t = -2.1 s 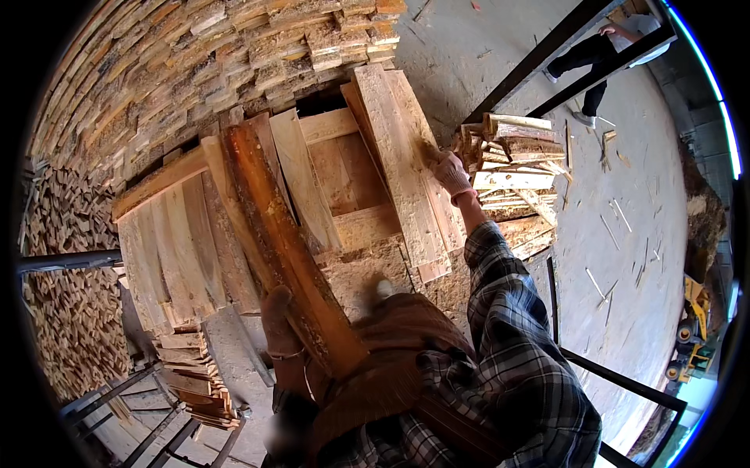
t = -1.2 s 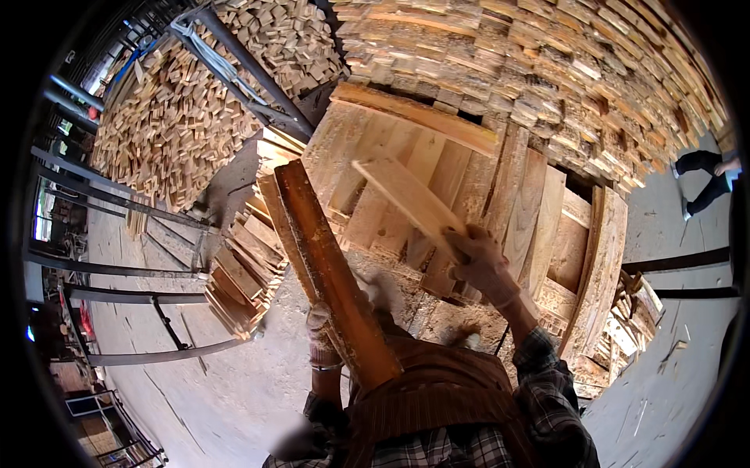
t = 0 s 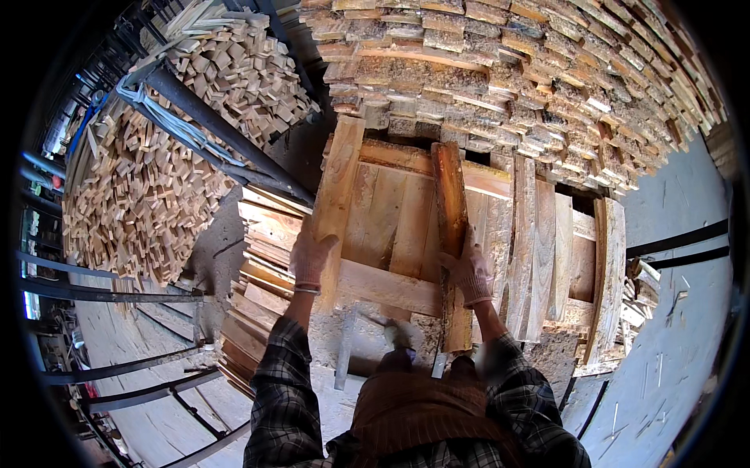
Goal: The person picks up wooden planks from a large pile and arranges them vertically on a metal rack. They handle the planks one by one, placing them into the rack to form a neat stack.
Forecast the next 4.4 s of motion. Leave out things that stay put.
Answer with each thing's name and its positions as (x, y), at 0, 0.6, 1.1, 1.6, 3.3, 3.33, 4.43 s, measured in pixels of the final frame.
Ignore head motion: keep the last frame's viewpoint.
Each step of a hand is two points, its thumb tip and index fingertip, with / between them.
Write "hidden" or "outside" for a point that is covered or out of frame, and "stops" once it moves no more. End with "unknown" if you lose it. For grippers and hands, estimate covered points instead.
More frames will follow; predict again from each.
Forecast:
orange bark-faced plank: (452, 240) (445, 227) (455, 233) (555, 270) (615, 274) (619, 276) (311, 233)
tan wooden plank: (334, 211) (327, 201) (326, 193) stops
whitish sawdust-covered plank: (609, 281) (609, 281) (609, 281) (609, 281) (501, 259) (475, 252) (294, 300)
thin light plank: hidden hidden hidden (616, 281) (536, 236) (509, 228) hidden
left hand: (336, 239)/(309, 220) (338, 224)/(307, 191) (332, 218)/(308, 187) (437, 300)/(424, 276) (485, 271)/(470, 246) (463, 267)/(447, 243) (279, 307)/(271, 291)
right hand: (445, 259)/(471, 228) (432, 259)/(462, 228) (439, 252)/(464, 228) (528, 279)/(549, 243) (607, 283)/(627, 266) (606, 283)/(626, 266) (330, 244)/(329, 209)

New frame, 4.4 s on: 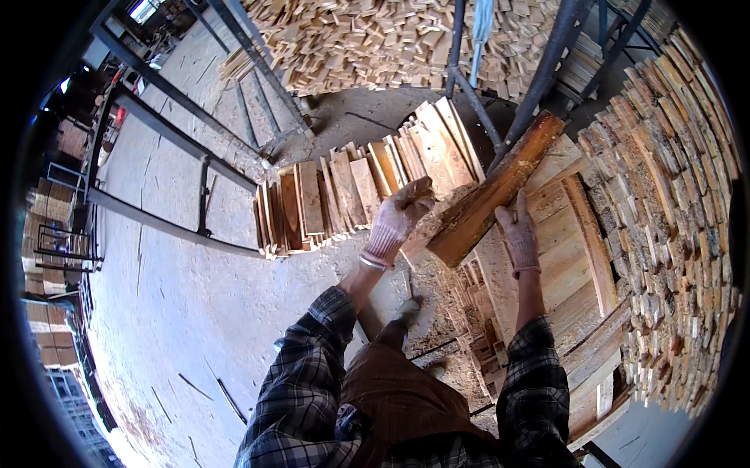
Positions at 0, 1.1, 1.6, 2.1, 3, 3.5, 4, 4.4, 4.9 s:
orange bark-faced plank: (498, 190) hidden hidden (513, 181) stops
short light plank: hidden (255, 222) (256, 232) (266, 261) (571, 397) (578, 407) stops
smooth yellowish plank: hidden (260, 218) (258, 228) (276, 258) (578, 427) (577, 422) (586, 416) stops
smooth light plank: hidden (244, 220) (243, 223) (340, 290) (614, 411) (624, 405) (593, 435) (589, 430) (589, 430)
left hand: (416, 207)/(416, 190) (268, 235)/(250, 241) (259, 244)/(262, 247) (278, 277)/(284, 275) (557, 410)/(562, 395) (568, 379)/(576, 353) (561, 373)/(571, 347) stops
right hand: (492, 210)/(514, 189) (279, 257)/(286, 247) (269, 275)/(277, 268) (270, 270)/(284, 258) (572, 422)/(574, 417) (567, 416)/(576, 411) (573, 420)/(585, 416) (575, 440)/(585, 436) (573, 437)/(583, 430)

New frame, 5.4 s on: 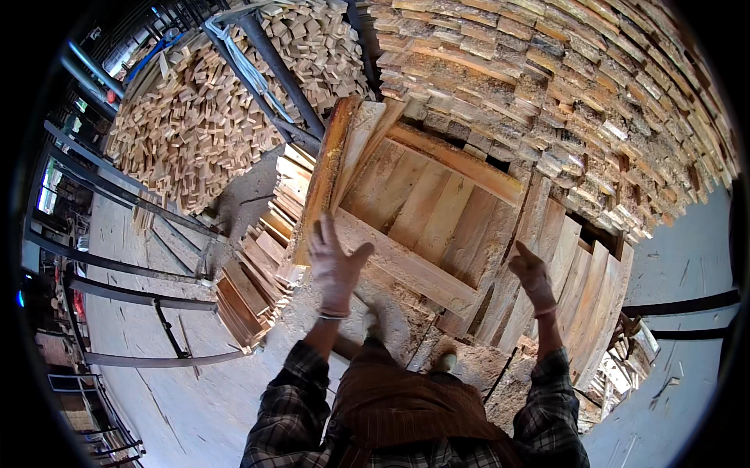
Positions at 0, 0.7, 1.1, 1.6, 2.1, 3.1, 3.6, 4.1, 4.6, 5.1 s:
orange bark-faced plank: (325, 178) (379, 196) (569, 268) (583, 235) (574, 226) (580, 231) stops
whitish sawdust-covered plank: (357, 140) (357, 140) (357, 140) (357, 140) (357, 140) (344, 220) (545, 328) (541, 330) (548, 336) (548, 336)
thin light plank: hidden hidden hidden hidden hidden (337, 225) (350, 246) (355, 244) (338, 243) (352, 199)
left hand: (384, 250)/(337, 212) (367, 314)/(349, 269) (464, 263)/(453, 238) (465, 273)/(457, 246) (473, 276)/(464, 244) (369, 321)/(354, 293) (382, 340)/(356, 309) (385, 337)/(351, 304) (356, 346)/(329, 313) (335, 307)/(317, 261)
right hand: (515, 265)/(521, 244) (364, 198)/(371, 186) (554, 293)/(565, 253) (577, 242)/(570, 225) (575, 242)/(573, 224) (339, 231)/(341, 221) (553, 361)/(555, 330) (555, 345)/(549, 328) (453, 315)/(456, 284) (457, 300)/(460, 275)

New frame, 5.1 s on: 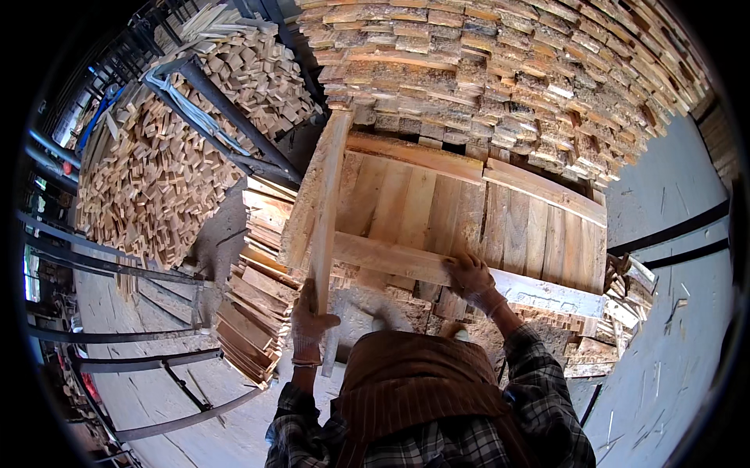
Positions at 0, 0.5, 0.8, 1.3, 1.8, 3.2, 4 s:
tan wooden plank: (306, 199) (326, 180) (317, 188) stops
whitish sawdust-covered plank: (545, 295) (545, 295) (545, 295) (545, 295) (544, 291) (535, 293) (600, 304)
thin light plank: (327, 216) (352, 215) (352, 215) (352, 215) (349, 205) (335, 203) hidden
left hand: (338, 322)/(310, 283) (311, 254)/(300, 222) (299, 229)/(296, 231) (312, 214)/(302, 220) (354, 224)/(334, 203) (334, 249)/(313, 219) (396, 246)/(388, 226)
right hand: (449, 285)/(445, 262) (444, 287)/(449, 254) (446, 286)/(451, 258) (451, 276)/(454, 258) (484, 291)/(489, 257) (508, 304)/(504, 276) (480, 262)/(488, 257)

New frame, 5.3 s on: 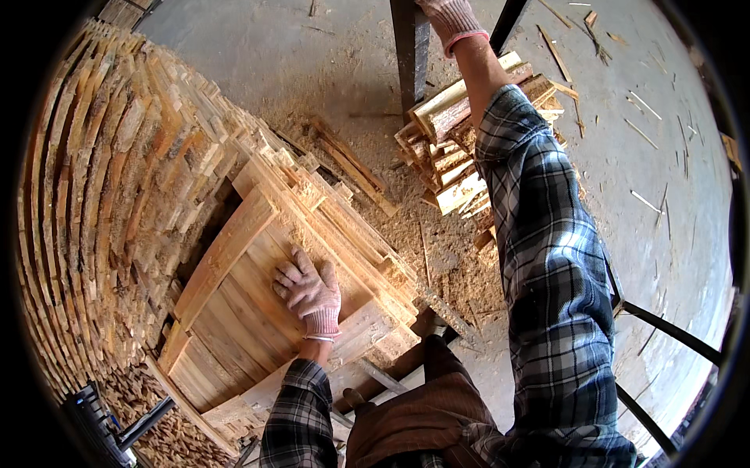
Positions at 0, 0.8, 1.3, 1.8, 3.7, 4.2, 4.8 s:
wheeled metal rack with wood slabs: (516, 222) (520, 271) (529, 297) (547, 281) (547, 281) hidden hidden
bundle of bark-covered slabs: (463, 108) (463, 108) (463, 108) (463, 108) (348, 366) (274, 301) (267, 293)
left hand: (328, 262)/(291, 248) (327, 259)/(290, 247) (329, 253)/(291, 238) (434, 332)/(418, 291) (355, 419)/(346, 387) (296, 389)/(279, 375) (325, 448)/(333, 446)
right hand: outside (412, 89)/(420, 87) (439, 215)/(452, 169) (519, 260)/(539, 229) (397, 379)/(386, 359) (293, 301)/(302, 248) (286, 429)/(276, 415)

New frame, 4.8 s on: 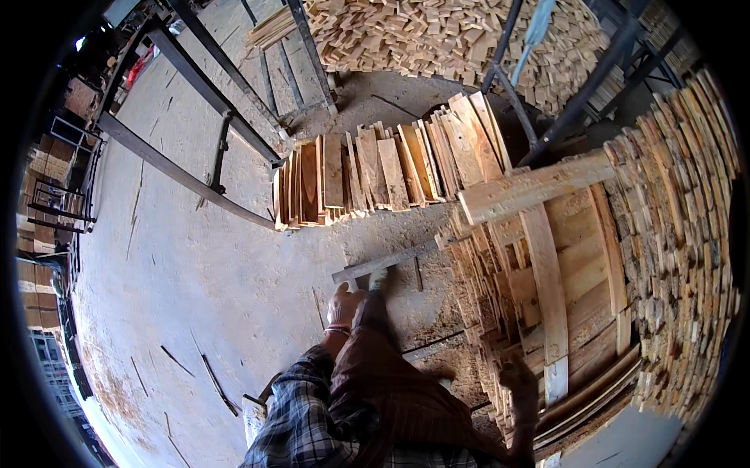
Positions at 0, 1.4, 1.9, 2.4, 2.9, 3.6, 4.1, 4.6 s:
bundle of light and reddish planks: (333, 171) (347, 152) (349, 150) (324, 213) (409, 158) (644, 273) (651, 270) (605, 279)
left hand: (366, 290)/(351, 285) (337, 200)/(311, 198) (330, 199)/(314, 197) (324, 270)/(327, 273) (395, 270)/(378, 232) (596, 284)/(604, 274) (628, 285)/(631, 264) (579, 270)/(575, 253)
right hand: (509, 375)/(516, 356) (369, 206)/(373, 207) (370, 205)/(375, 207) (349, 275)/(340, 275) (434, 285)/(438, 218) (615, 311)/(623, 300) (618, 298)/(615, 297) (578, 308)/(578, 302)

